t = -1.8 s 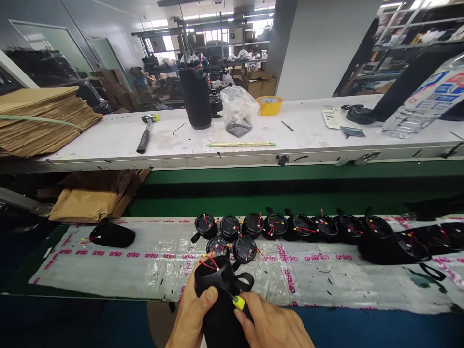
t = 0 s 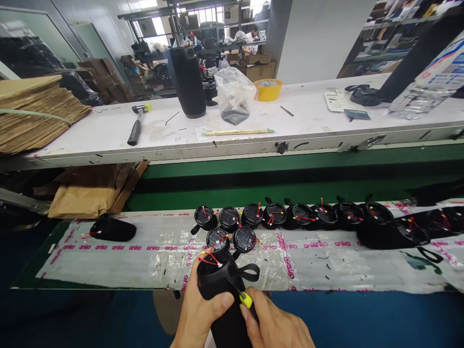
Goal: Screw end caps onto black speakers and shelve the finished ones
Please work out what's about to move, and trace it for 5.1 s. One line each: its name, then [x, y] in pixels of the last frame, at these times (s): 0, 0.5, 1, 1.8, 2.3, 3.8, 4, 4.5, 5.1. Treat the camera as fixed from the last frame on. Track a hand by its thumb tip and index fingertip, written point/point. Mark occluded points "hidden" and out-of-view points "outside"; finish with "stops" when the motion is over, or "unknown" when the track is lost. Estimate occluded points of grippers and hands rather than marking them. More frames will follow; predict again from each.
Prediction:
yellow and black utility knife: [246, 301] [243, 301] [240, 303] [243, 304] [238, 308] [245, 311] [243, 310] [238, 306] [249, 300]
left hand: [231, 290]/[214, 252] [233, 296]/[211, 261] [227, 289]/[214, 257] [227, 289]/[213, 254] [227, 295]/[210, 258] [233, 295]/[216, 257] [233, 297]/[216, 259] [231, 295]/[215, 259] [219, 281]/[220, 250]
right hand: [249, 310]/[244, 298] [245, 303]/[245, 297] [248, 310]/[241, 295] [251, 307]/[244, 297] [249, 309]/[241, 297] [252, 314]/[247, 303] [250, 315]/[245, 304] [250, 311]/[242, 298] [263, 307]/[249, 296]

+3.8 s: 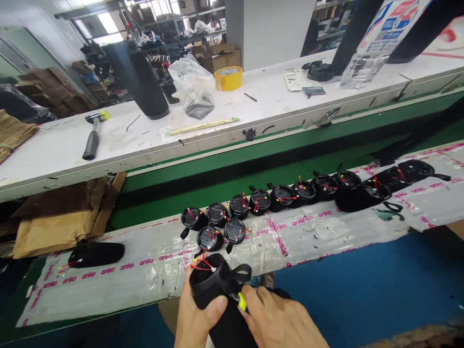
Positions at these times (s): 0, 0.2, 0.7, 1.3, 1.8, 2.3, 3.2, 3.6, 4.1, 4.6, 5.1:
black speaker with strap and wires: [220, 304] [219, 305] [216, 304] [220, 304] [221, 304] [222, 303] [232, 301] [233, 299] stops
yellow and black utility knife: [241, 303] [240, 302] [235, 299] [243, 291] [247, 286] [247, 283] [260, 276] [263, 277] [264, 271] stops
left hand: [223, 292]/[206, 258] [223, 294]/[206, 259] [222, 292]/[205, 260] [208, 282]/[210, 250] [216, 284]/[215, 251] [220, 283]/[219, 255] [232, 285]/[232, 250] [233, 284]/[231, 248] [235, 281]/[232, 247] [234, 279]/[236, 248] [232, 275]/[233, 248]
right hand: [248, 304]/[242, 294] [247, 305]/[240, 296] [247, 300]/[237, 291] [257, 294]/[242, 287] [274, 288]/[254, 286] [268, 282]/[252, 283] [262, 276]/[259, 274] [264, 273]/[261, 273] [271, 265]/[263, 271] [276, 264]/[263, 271] [270, 266]/[262, 272]

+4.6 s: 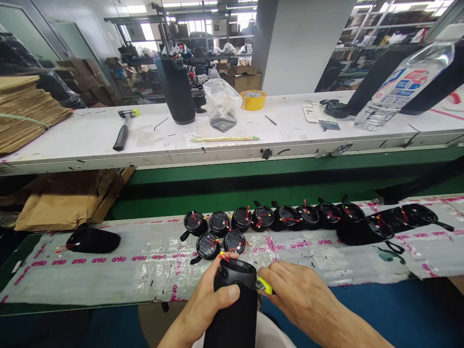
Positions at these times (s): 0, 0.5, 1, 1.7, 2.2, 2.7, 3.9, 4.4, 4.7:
black speaker with strap and wires: [233, 306] [232, 308] [232, 308] [232, 317] [233, 320] [233, 320] [231, 317] stops
yellow and black utility knife: [265, 286] [264, 287] [263, 283] [263, 296] [264, 302] [261, 301] [255, 295] [255, 298] [255, 294]
left hand: [237, 287]/[238, 258] [234, 283]/[235, 258] [228, 292]/[234, 257] [243, 305]/[236, 261] [247, 309]/[231, 267] [248, 303]/[232, 266] [240, 300]/[227, 260] [244, 297]/[228, 261] [244, 296]/[226, 261]
right hand: [276, 282]/[263, 286] [270, 283]/[262, 287] [269, 284]/[263, 286] [274, 293]/[265, 297] [290, 307]/[270, 302] [287, 313]/[272, 308] [258, 298]/[258, 300] [260, 296]/[261, 300] [266, 293]/[263, 300]

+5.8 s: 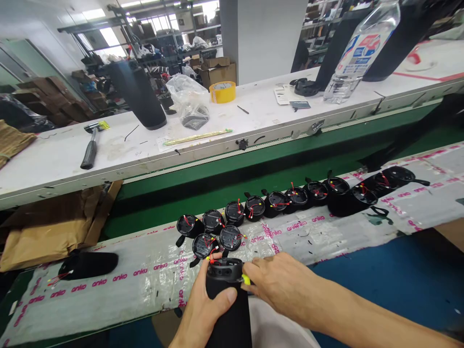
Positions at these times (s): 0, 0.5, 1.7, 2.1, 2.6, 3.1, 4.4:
black speaker with strap and wires: [228, 305] [226, 304] [233, 304] [231, 303] [237, 298] [237, 296] [222, 305]
yellow and black utility knife: [246, 280] [255, 274] [259, 283] [257, 287] [267, 266] [267, 267] [248, 294]
left hand: [233, 286]/[222, 255] [219, 288]/[221, 253] [244, 294]/[236, 264] [242, 294]/[232, 258] [214, 275]/[220, 250] [225, 292]/[238, 255] [230, 288]/[206, 260]
right hand: [247, 282]/[252, 283] [253, 281]/[252, 280] [258, 284]/[262, 289] [258, 281]/[259, 283] [247, 274]/[250, 276] [254, 261]/[250, 260] [263, 295]/[254, 294]

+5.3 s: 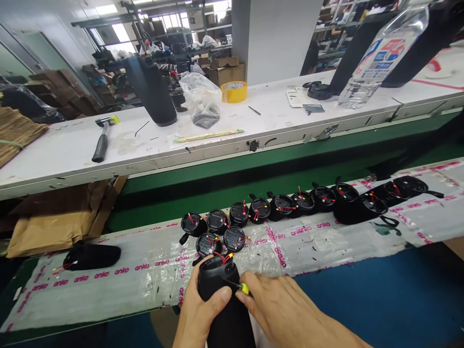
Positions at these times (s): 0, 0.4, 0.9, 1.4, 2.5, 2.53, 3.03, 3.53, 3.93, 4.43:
black speaker with strap and wires: [224, 304] [223, 304] [217, 303] [214, 303] [223, 308] [223, 308] [227, 315] [228, 316] [222, 310] [221, 308]
yellow and black utility knife: [245, 289] [247, 290] [240, 288] [234, 290] [244, 283] [244, 284] [248, 291] [249, 289] [251, 273] [237, 282]
left hand: [226, 282]/[214, 259] [232, 282]/[211, 260] [222, 277]/[200, 262] [220, 280]/[197, 263] [220, 285]/[209, 255] [220, 285]/[210, 255] [230, 290]/[215, 260] [224, 296]/[221, 258] [200, 282]/[221, 258] unknown
right hand: [246, 292]/[248, 296] [248, 291]/[250, 296] [238, 288]/[243, 296] [244, 296]/[237, 296] [246, 283]/[246, 283] [247, 283]/[246, 283] [270, 288]/[256, 293] [243, 291]/[248, 287] [242, 278]/[235, 261] [230, 288]/[227, 262]

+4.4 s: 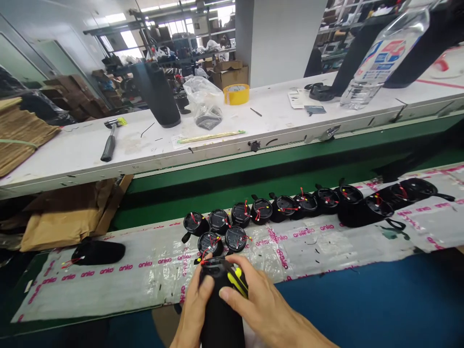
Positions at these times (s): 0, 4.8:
black speaker with strap and wires: [220, 305] [177, 254]
black speaker with strap and wires: [99, 251] [224, 296]

